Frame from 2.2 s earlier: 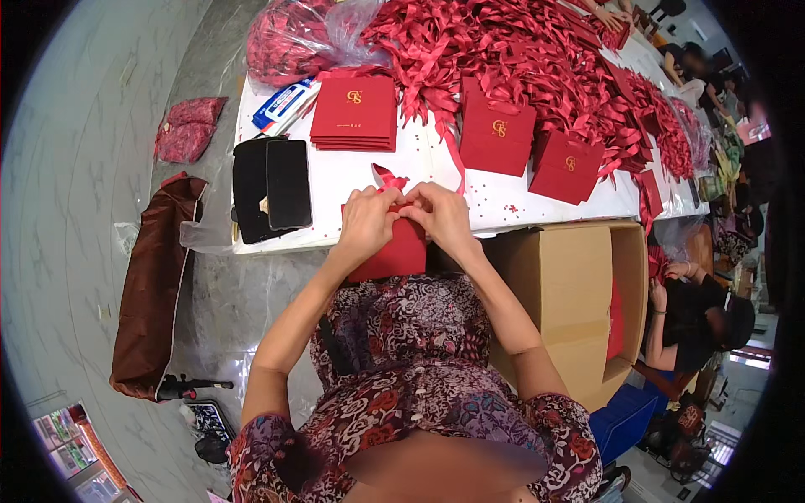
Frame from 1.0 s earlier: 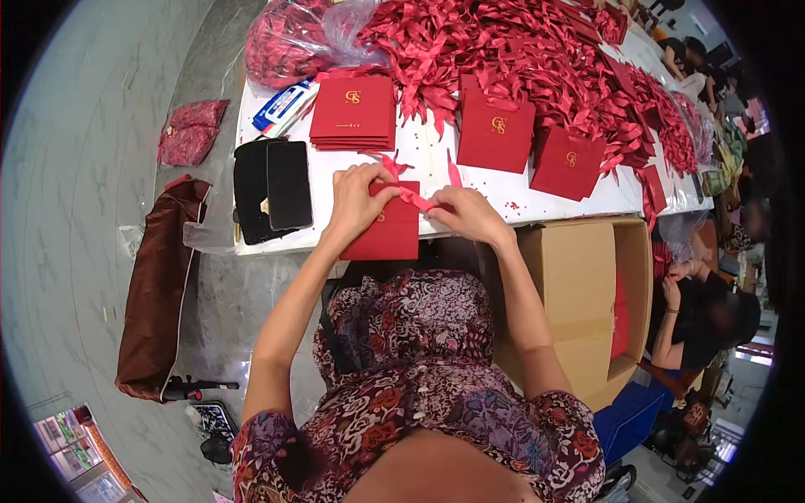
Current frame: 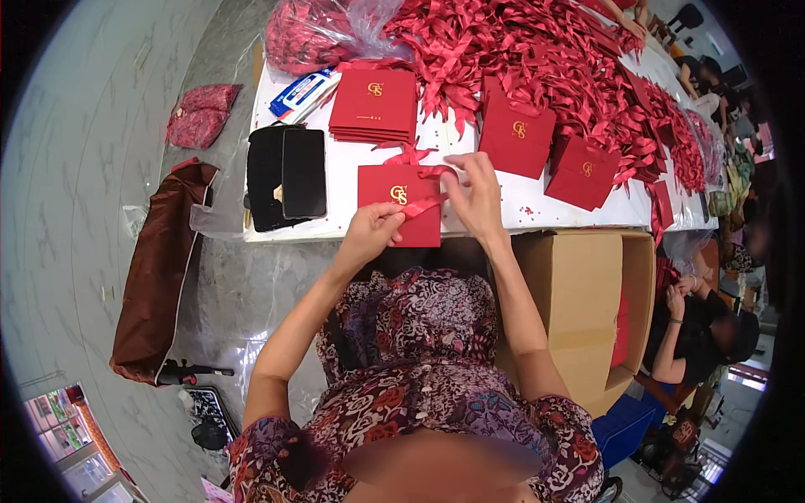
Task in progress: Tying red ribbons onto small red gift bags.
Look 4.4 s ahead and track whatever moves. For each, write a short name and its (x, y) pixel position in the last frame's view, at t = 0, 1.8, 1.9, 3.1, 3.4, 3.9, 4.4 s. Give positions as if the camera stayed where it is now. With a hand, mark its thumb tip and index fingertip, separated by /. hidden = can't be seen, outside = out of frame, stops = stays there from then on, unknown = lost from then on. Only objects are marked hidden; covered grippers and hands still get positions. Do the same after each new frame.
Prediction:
red gift bag with gold logo: (399, 206) (438, 222) (438, 222) (436, 223) (430, 228) (422, 227) (420, 223)
red satin ribbon: (430, 200) (453, 179) (453, 179) (424, 194) (446, 227) (439, 225) (428, 202)
left hand: (403, 216)/(407, 216) (397, 192)/(399, 185) (398, 192)/(400, 185) (401, 194)/(402, 188) (405, 200)/(411, 194) (401, 193)/(406, 189) (365, 181)/(370, 181)
right hand: (445, 176)/(450, 160) (412, 198)/(422, 197) (412, 198)/(423, 198) (424, 179)/(427, 174) (422, 189)/(422, 191) (412, 173)/(416, 177) (447, 149)/(448, 154)

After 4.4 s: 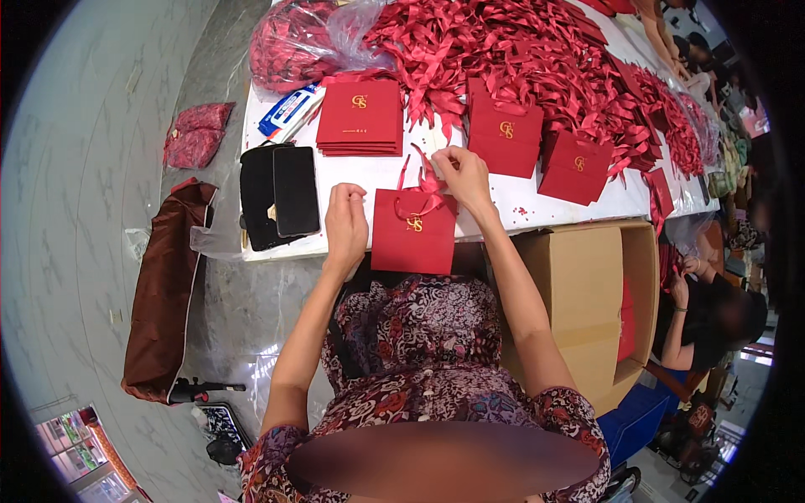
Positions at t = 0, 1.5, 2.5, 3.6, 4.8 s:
red gift bag with gold logo: (414, 231) (413, 228) (420, 150) (512, 147) (512, 147)
red gift bag with gold logo: (360, 112) (360, 112) (360, 112) (360, 112) (393, 207)
red satin ribbon: (420, 210) (425, 218) (423, 110) (518, 118) (518, 118)
left hand: (356, 194)/(361, 194) (413, 173)/(410, 172) (400, 145)/(386, 121) (427, 133)/(406, 102) (397, 195)/(385, 166)
right hand: (435, 155)/(437, 159) (416, 163)/(416, 163) (481, 176)/(480, 167) (471, 195)/(473, 190) (474, 189)/(471, 181)

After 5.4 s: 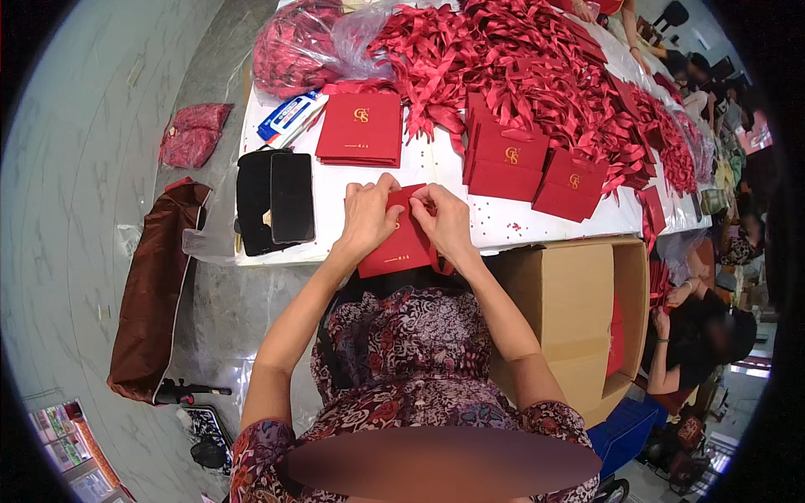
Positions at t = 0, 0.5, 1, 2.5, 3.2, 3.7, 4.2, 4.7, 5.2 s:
red gift bag with gold logo: (395, 233) (397, 237) (387, 243) (385, 221) (385, 221) (404, 226) (410, 227) (413, 229) (405, 244)
red satin ribbon: (439, 260) (438, 262) (437, 255) (425, 207) (430, 190) (448, 188) (448, 190) (449, 196) (417, 239)
left hand: (401, 210)/(395, 190) (403, 211)/(404, 193) (397, 221)/(403, 207) (423, 235)/(422, 228) (369, 211)/(359, 197) (386, 214)/(371, 185) (378, 202)/(376, 193) (389, 203)/(381, 196) (392, 213)/(390, 206)
right hand: (415, 202)/(421, 196) (414, 204)/(422, 202) (413, 211)/(421, 206) (425, 177)/(429, 193) (389, 216)/(390, 208) (400, 203)/(406, 200) (392, 207)/(401, 204) (396, 207)/(400, 199) (400, 202)/(400, 203)

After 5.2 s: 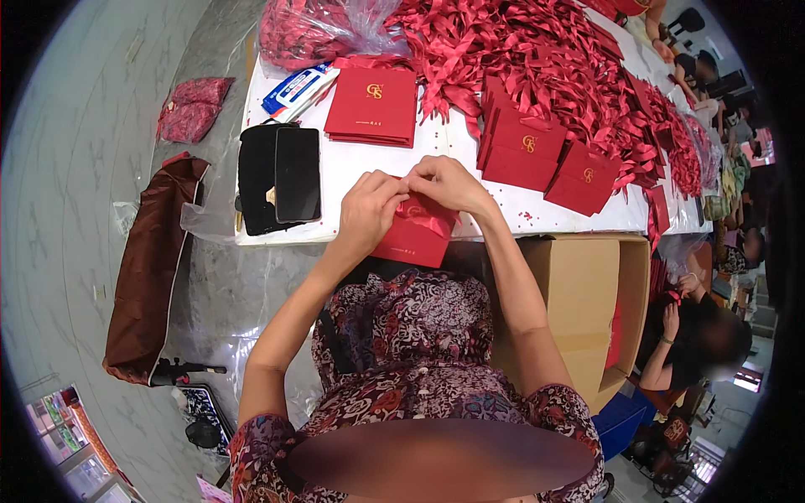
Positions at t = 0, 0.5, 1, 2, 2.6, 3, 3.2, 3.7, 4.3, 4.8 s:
red gift bag with gold logo: (415, 228) (407, 231) (401, 235) (411, 208) (386, 211) (384, 218) (388, 209) (391, 207) (395, 208) (401, 219)
red satin ribbon: (426, 223) (417, 224) (409, 218) (431, 211) (421, 165) (400, 158) (397, 155) (391, 152) (394, 152) (395, 157)
red satin ribbon: hidden hidden hidden hidden hidden hidden hidden (431, 139) (476, 257) (426, 186)
left hand: (401, 195)/(400, 187) (395, 193)/(389, 187) (394, 170)/(385, 163) (372, 196)/(369, 178) (382, 225)/(380, 207) (390, 243)/(405, 204) (415, 250)/(417, 202) (425, 173)/(428, 172) (398, 191)/(396, 160) (407, 191)/(408, 174)
right hand: (410, 183)/(410, 184) (411, 147)/(417, 149) (418, 162)/(428, 163) (449, 147)/(453, 147) (455, 119)/(451, 124) (444, 116)/(452, 113) (449, 126)/(457, 124) (435, 178)/(440, 170) (485, 196)/(486, 191) (426, 190)/(431, 188)

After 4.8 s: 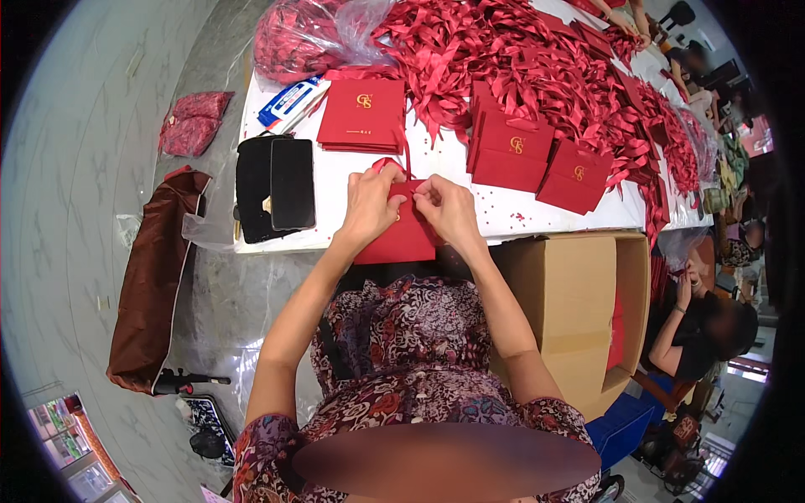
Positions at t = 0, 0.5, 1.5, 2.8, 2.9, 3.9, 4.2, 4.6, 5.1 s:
red gift bag with gold logo: (395, 225) (396, 225) (400, 229) (401, 201) (401, 201) (405, 211) (407, 211) (411, 217) (411, 222)
red satin ribbon: (387, 165) (393, 165) (400, 166) (399, 152) (399, 152) (401, 157) (401, 156) (400, 162) (403, 166)
red satin ribbon: (419, 192) (428, 219) (423, 180) (397, 193) (397, 193) (444, 188) (448, 194) (450, 197) (396, 190)
left hand: (401, 197)/(400, 181) (403, 196)/(411, 188) (413, 207)/(411, 195) (391, 191)/(402, 187) (391, 192)/(402, 187) (378, 182)/(377, 169) (379, 183)/(379, 175) (375, 185)/(380, 179) (380, 191)/(386, 184)
right hand: (419, 196)/(424, 194) (419, 196)/(428, 191) (434, 153)/(434, 161) (406, 220)/(402, 209) (404, 221)/(400, 211) (395, 183)/(403, 181) (395, 188)/(403, 189) (394, 191)/(402, 195) (394, 193)/(401, 195)

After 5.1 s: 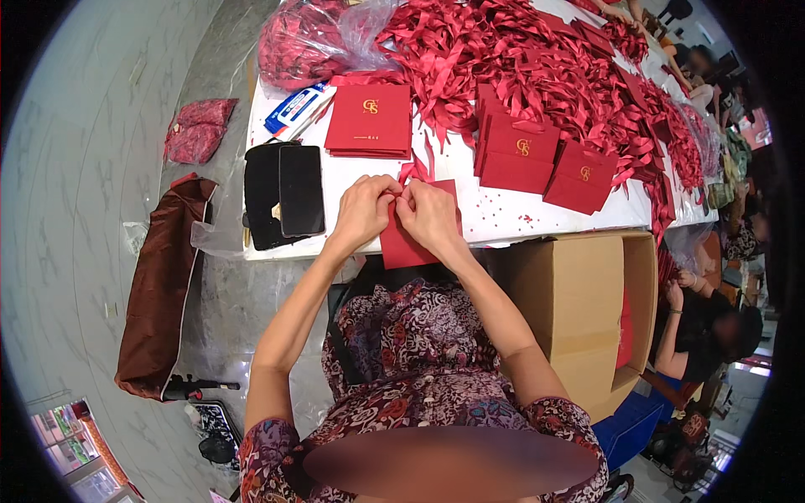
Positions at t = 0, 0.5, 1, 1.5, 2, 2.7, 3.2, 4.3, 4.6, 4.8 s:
red gift bag with gold logo: (419, 226) (417, 230) (419, 231) (415, 240) (414, 240) (419, 236) (426, 244) (511, 154) stops
red satin ribbon: (409, 171) (404, 174) (419, 172) (410, 183) (411, 186) (423, 184) (431, 178) hidden hidden hidden
red satin ribbon: (402, 195) (413, 214) (437, 240) (416, 229) (413, 229) (418, 232) (431, 211) (524, 129) stops
left hand: (387, 197)/(393, 190) (395, 200)/(390, 195) (405, 204)/(405, 197) (399, 202)/(393, 196) (406, 179)/(401, 169) (410, 176)/(409, 173) (415, 222)/(415, 205) (388, 161)/(398, 165) (355, 156)/(360, 160) (362, 161)/(365, 163)
right hand: (401, 198)/(408, 200) (405, 196)/(412, 191) (412, 189)/(410, 195) (432, 156)/(433, 161) (420, 170)/(429, 169) (426, 165)/(424, 163) (455, 140)/(457, 140) (534, 160)/(557, 143) (469, 159)/(467, 142) (444, 153)/(442, 142)

